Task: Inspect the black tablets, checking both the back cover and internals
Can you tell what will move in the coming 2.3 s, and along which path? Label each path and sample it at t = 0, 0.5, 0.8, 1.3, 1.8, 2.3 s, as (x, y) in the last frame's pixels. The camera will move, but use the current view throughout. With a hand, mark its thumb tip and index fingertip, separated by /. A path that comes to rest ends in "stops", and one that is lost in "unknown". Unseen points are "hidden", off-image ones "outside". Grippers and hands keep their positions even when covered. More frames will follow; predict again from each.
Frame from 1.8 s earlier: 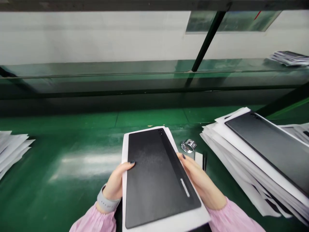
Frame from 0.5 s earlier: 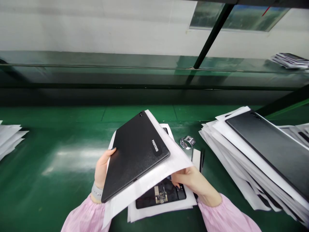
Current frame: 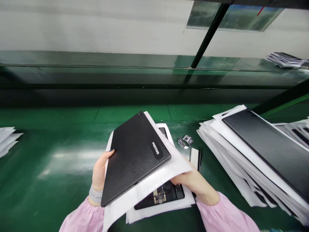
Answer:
black tablet: (134, 158) (134, 159) (134, 159) (135, 159) (136, 159) (145, 157)
white foam sheet: (146, 184) (146, 187) (146, 187) (147, 187) (147, 187) (154, 193)
left hand: (116, 154)/(121, 149) (115, 154)/(121, 150) (115, 154)/(122, 152) (115, 154)/(121, 151) (115, 154)/(120, 151) (122, 154)/(129, 152)
right hand: (169, 179)/(165, 161) (165, 180)/(158, 155) (165, 179)/(159, 159) (166, 182)/(159, 161) (167, 182)/(161, 163) (175, 150)/(164, 148)

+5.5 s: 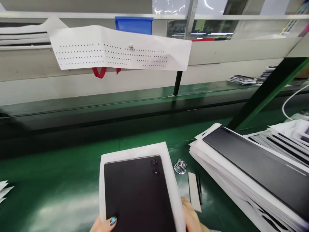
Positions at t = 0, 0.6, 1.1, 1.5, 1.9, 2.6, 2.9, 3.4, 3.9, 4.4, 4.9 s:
black tablet: hidden (135, 191) (141, 184) (143, 189) (137, 192) (135, 192) (133, 191) (141, 200) (139, 199) (149, 212) (154, 208)
white foam sheet: hidden (101, 183) (115, 203) (116, 215) (110, 204) (104, 194) (102, 195) (105, 198) (105, 221) (116, 200) (122, 200)

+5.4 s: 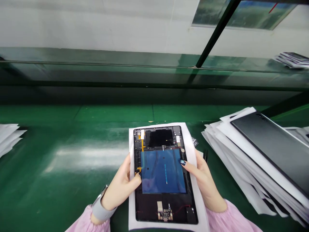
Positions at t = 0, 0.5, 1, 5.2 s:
black tablet: (163, 173) (166, 180) (168, 186) hidden
white foam sheet: (132, 161) (132, 164) (203, 146) hidden
left hand: (142, 171)/(142, 149) (140, 174)/(140, 150) (139, 181)/(139, 155) unknown
right hand: (181, 158)/(179, 144) (185, 161)/(183, 147) (195, 183)/(189, 158) outside

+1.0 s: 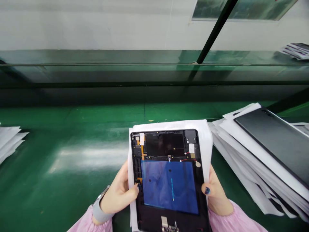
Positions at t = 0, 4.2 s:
black tablet: (276, 140) (287, 144)
right hand: (197, 184)/(190, 157) outside

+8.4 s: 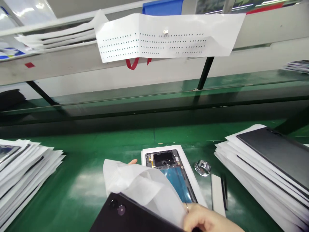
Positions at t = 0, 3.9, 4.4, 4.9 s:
black tablet: (135, 218) hidden hidden (175, 193)
white foam sheet: (145, 186) (161, 208) (145, 209) (141, 209)

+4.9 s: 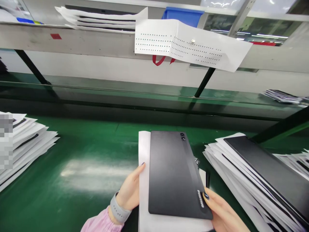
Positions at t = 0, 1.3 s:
black tablet: (175, 175) (157, 167)
white foam sheet: (144, 187) (164, 202)
left hand: (147, 164)/(161, 167) (137, 166)/(145, 163)
right hand: (204, 192)/(194, 184) (181, 158)/(171, 160)

